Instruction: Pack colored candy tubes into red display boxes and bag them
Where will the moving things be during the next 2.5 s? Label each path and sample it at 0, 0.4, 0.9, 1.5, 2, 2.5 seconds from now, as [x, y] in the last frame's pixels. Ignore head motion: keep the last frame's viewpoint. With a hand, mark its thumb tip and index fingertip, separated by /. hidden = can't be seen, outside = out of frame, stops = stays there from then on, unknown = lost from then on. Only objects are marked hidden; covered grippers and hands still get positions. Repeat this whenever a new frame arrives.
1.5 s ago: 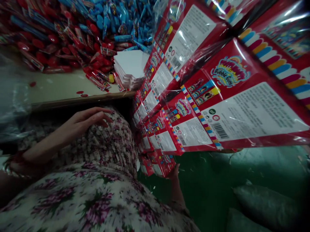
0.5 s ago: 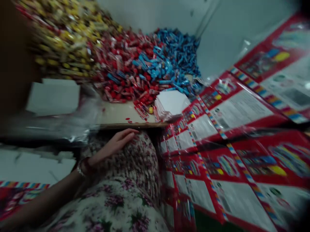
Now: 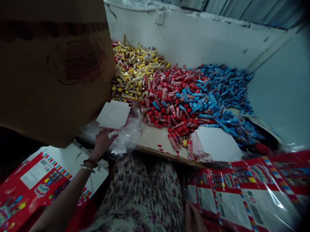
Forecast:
red display box with white interior: [41, 184] [41, 184] [41, 184] [41, 184] [41, 184] [40, 177]
left hand: [118, 135]/[116, 132] [115, 131]/[115, 132] [109, 139]/[108, 139] [120, 125]/[118, 119] [120, 126]/[120, 122] [79, 144]/[62, 145]

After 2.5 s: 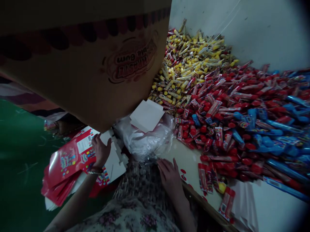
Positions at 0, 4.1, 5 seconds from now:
red display box with white interior: [82, 157] [183, 172] [177, 173]
right hand: [161, 167]/[155, 161] [209, 222]/[204, 212] [184, 200]/[179, 188]

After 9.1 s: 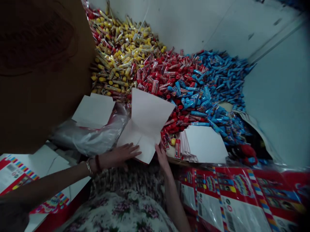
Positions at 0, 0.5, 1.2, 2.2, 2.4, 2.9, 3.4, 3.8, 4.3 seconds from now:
red display box with white interior: [144, 129] [145, 123] [147, 124] [147, 122] [144, 122] [142, 121] stops
red and white cardboard insert: [94, 110] [94, 110] [94, 110] [94, 110] [94, 110] [89, 108] [71, 93] [132, 114] [147, 121]
left hand: [129, 167]/[141, 154] [133, 145]/[133, 145] [133, 140]/[134, 142] [133, 143]/[132, 143] [111, 120]/[109, 119] [102, 115]/[101, 119] [36, 102]/[38, 105] [100, 118]/[101, 117] [131, 121]/[123, 104]
right hand: [157, 145]/[158, 137] [140, 145]/[136, 144] [146, 144]/[136, 140] [139, 146]/[136, 140] [139, 140]/[135, 136] [141, 140]/[137, 137] [135, 134]/[136, 124] [146, 124]/[156, 107] [161, 124]/[172, 110]

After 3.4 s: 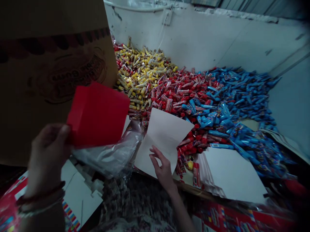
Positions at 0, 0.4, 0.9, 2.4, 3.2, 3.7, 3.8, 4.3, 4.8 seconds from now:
red display box with white interior: [160, 143] [160, 143] [160, 143] [162, 150] [164, 147] [158, 145] [159, 145] [155, 145] [158, 135]
red and white cardboard insert: [98, 116] [151, 138] [166, 145] [161, 167] [160, 162] [155, 165] [155, 166] [150, 163] [153, 150]
left hand: [74, 128]/[74, 129] [122, 142]/[121, 140] [149, 145]/[142, 127] [151, 155]/[152, 149] [154, 152]/[156, 144] [158, 154]/[157, 148] [157, 154]/[155, 149] [160, 167]/[161, 153] [162, 153]/[163, 143]
right hand: [152, 157]/[153, 146] [167, 151]/[176, 132] [181, 150]/[192, 135] [179, 163]/[178, 159] [174, 161]/[175, 154] [169, 157]/[170, 151] [167, 157]/[167, 153] [168, 160]/[171, 152] [170, 151]/[173, 142]

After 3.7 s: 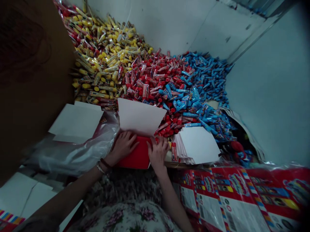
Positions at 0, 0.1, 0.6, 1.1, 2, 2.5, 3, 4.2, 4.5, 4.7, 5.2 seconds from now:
red display box with white interior: [137, 133] [138, 134] [134, 134] [136, 124] stops
red and white cardboard insert: [136, 153] [135, 154] [130, 152] [133, 139] stops
handful of red candy tubes: hidden hidden hidden hidden hidden [178, 119] [159, 131] [118, 126] [119, 127] [119, 122] [122, 121]
handful of red candy tubes: hidden hidden hidden hidden [165, 108] [178, 134] [169, 126] [138, 127] [133, 127] stops
left hand: [138, 142]/[136, 137] [138, 142]/[135, 138] [142, 154]/[142, 141] [143, 141]/[143, 130] [163, 123]/[164, 119] [174, 123]/[175, 119] [161, 139]/[160, 130] [120, 126]/[120, 125] [117, 130]/[121, 129] [117, 128]/[122, 126] unknown
right hand: [149, 142]/[150, 137] [147, 143]/[147, 139] [148, 146]/[150, 137] [149, 137]/[152, 128] [166, 111]/[164, 106] [177, 136]/[174, 130] [170, 129]/[168, 125] [138, 128]/[136, 125] [136, 129]/[133, 126] [136, 125]/[133, 125] [135, 126]/[131, 126]

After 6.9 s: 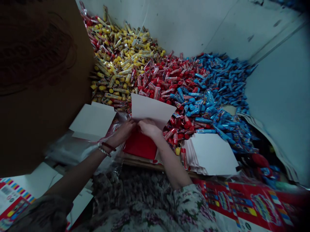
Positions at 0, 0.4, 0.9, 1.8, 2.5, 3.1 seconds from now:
handful of red candy tubes: [133, 123] [133, 122] [130, 123] [118, 125] [128, 132] [132, 131]
handful of red candy tubes: [140, 126] [140, 125] [145, 129] [161, 138] [146, 134] [140, 132]
right hand: [141, 126]/[139, 127] [141, 127]/[139, 127] [149, 130]/[144, 126] [155, 127]/[151, 123] [151, 139]/[144, 136] [141, 134]/[138, 134]

